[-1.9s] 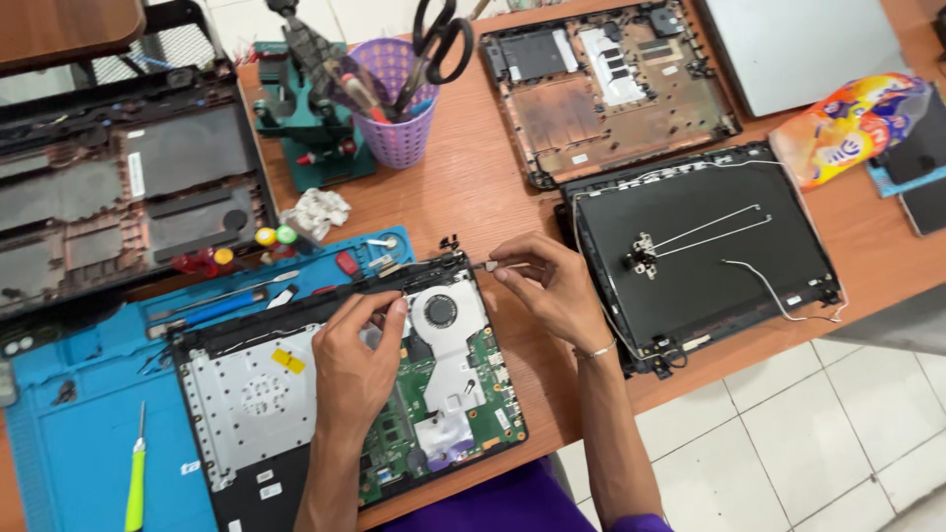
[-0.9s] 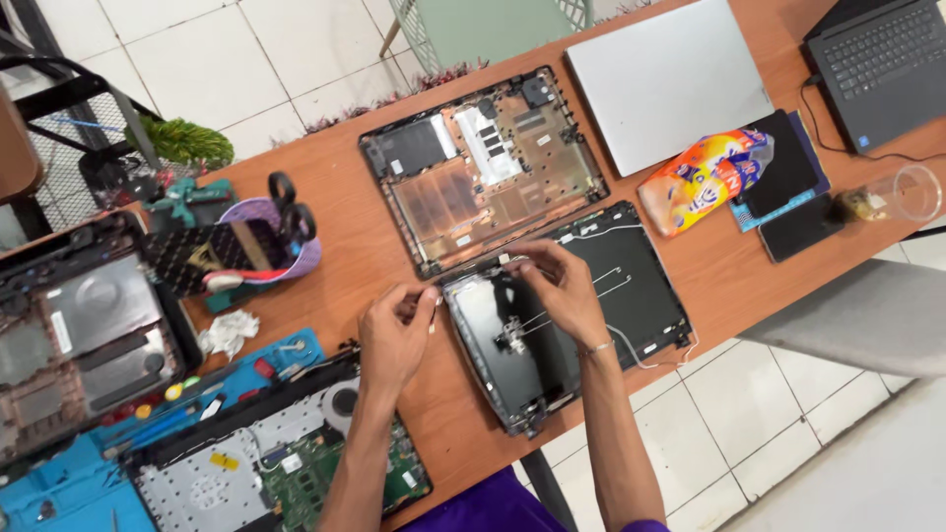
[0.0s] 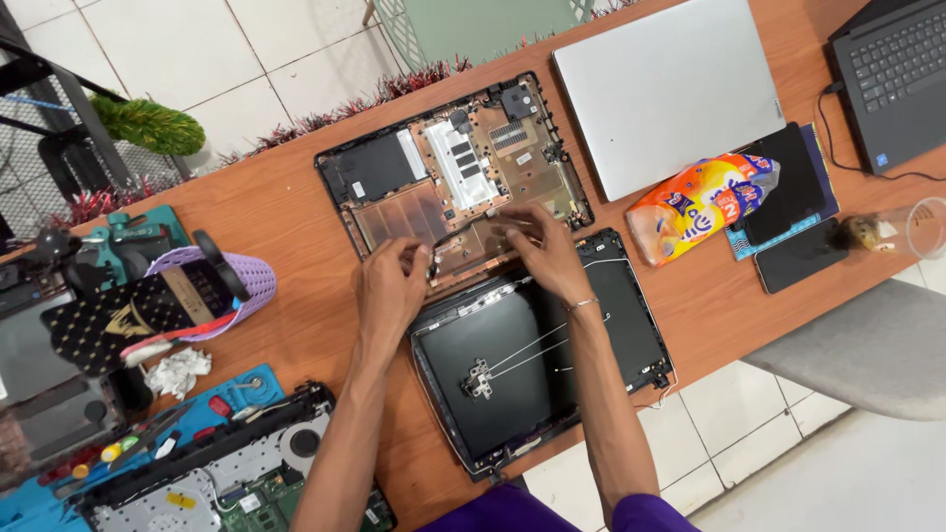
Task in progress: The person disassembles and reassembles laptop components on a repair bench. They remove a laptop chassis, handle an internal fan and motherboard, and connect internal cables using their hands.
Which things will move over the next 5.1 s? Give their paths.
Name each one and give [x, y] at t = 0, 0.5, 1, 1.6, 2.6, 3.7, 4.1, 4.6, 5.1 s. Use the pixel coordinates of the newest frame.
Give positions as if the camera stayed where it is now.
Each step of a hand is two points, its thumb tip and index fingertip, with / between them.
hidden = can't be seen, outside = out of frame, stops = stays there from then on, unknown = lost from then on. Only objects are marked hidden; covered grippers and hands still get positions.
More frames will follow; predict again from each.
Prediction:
laptop chassis with motherboard and fan: [236, 495] [236, 495] [236, 495] [247, 503] [238, 512] stops
left hand: [424, 248]/[421, 245] [328, 385]/[331, 388] [205, 495]/[200, 490] outside outside [216, 522]/[209, 521] [216, 518]/[210, 518] stops
right hand: [509, 231]/[503, 212] [423, 347]/[417, 326] [319, 413]/[316, 386] [317, 433]/[318, 394] [307, 441]/[310, 396] [244, 520]/[235, 506] stops

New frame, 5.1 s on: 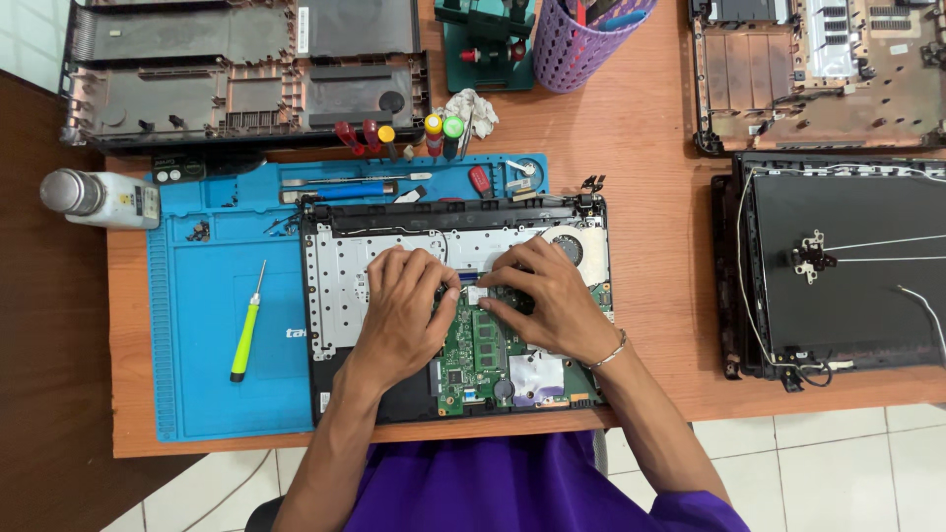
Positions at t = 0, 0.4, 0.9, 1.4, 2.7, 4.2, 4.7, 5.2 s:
thin white antenna wire: [445, 242] [444, 241] [445, 241] [445, 241] [442, 228] [416, 233] [411, 227] [403, 220]
left hand: [456, 294]/[452, 290] [449, 294]/[452, 285] [456, 298]/[453, 290] [446, 296]/[444, 290] [393, 284]/[397, 272] [390, 279]/[395, 265] stops
right hand: [483, 309]/[483, 287] [483, 307]/[484, 287] [483, 307]/[482, 285] [481, 304]/[483, 284] [451, 245]/[465, 240] [430, 254]/[435, 244] [418, 246]/[423, 234] [413, 223]/[420, 217]

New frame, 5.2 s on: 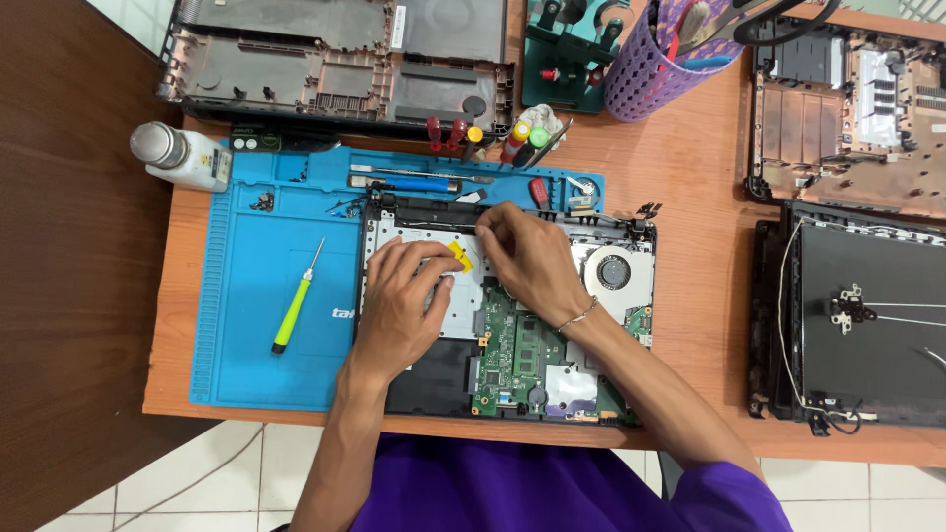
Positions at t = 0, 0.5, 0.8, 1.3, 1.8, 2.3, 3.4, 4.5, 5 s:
thin white antenna wire: [464, 226] [457, 228] [457, 226] [455, 225] [436, 236] [414, 248] [401, 244] [396, 213] [450, 299]
left hand: [449, 280]/[456, 269] [448, 281]/[455, 268] [447, 279]/[454, 268] [447, 278]/[452, 265] [433, 272]/[433, 249] [419, 252]/[401, 231] [368, 223]/[367, 215] [378, 184]/[376, 180] [354, 248]/[353, 234]
right hand: [481, 230]/[487, 225] [475, 234]/[478, 231] [479, 222]/[483, 224] [474, 233]/[476, 235] [463, 263]/[464, 263] [442, 288]/[430, 284] [437, 273]/[431, 263] [451, 258]/[440, 240] [523, 297]/[525, 255]

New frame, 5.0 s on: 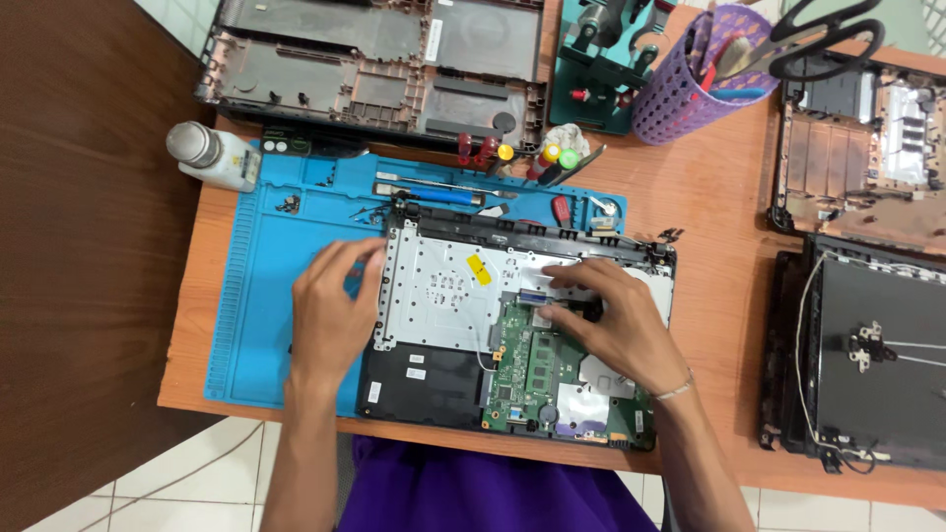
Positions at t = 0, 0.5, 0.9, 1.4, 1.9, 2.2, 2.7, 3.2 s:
left hand: [380, 256]/[380, 242] [389, 323]/[377, 293] [392, 331]/[374, 296] [381, 331]/[366, 299] [364, 336]/[351, 306] [359, 338]/[349, 312] [355, 344]/[348, 311] [359, 348]/[353, 320]
right hand: [543, 315]/[548, 274] [670, 339]/[687, 298] [670, 355]/[689, 308] [703, 367]/[697, 309] [709, 367]/[696, 311] [709, 365]/[697, 309] [715, 367]/[700, 307] [704, 370]/[691, 311]

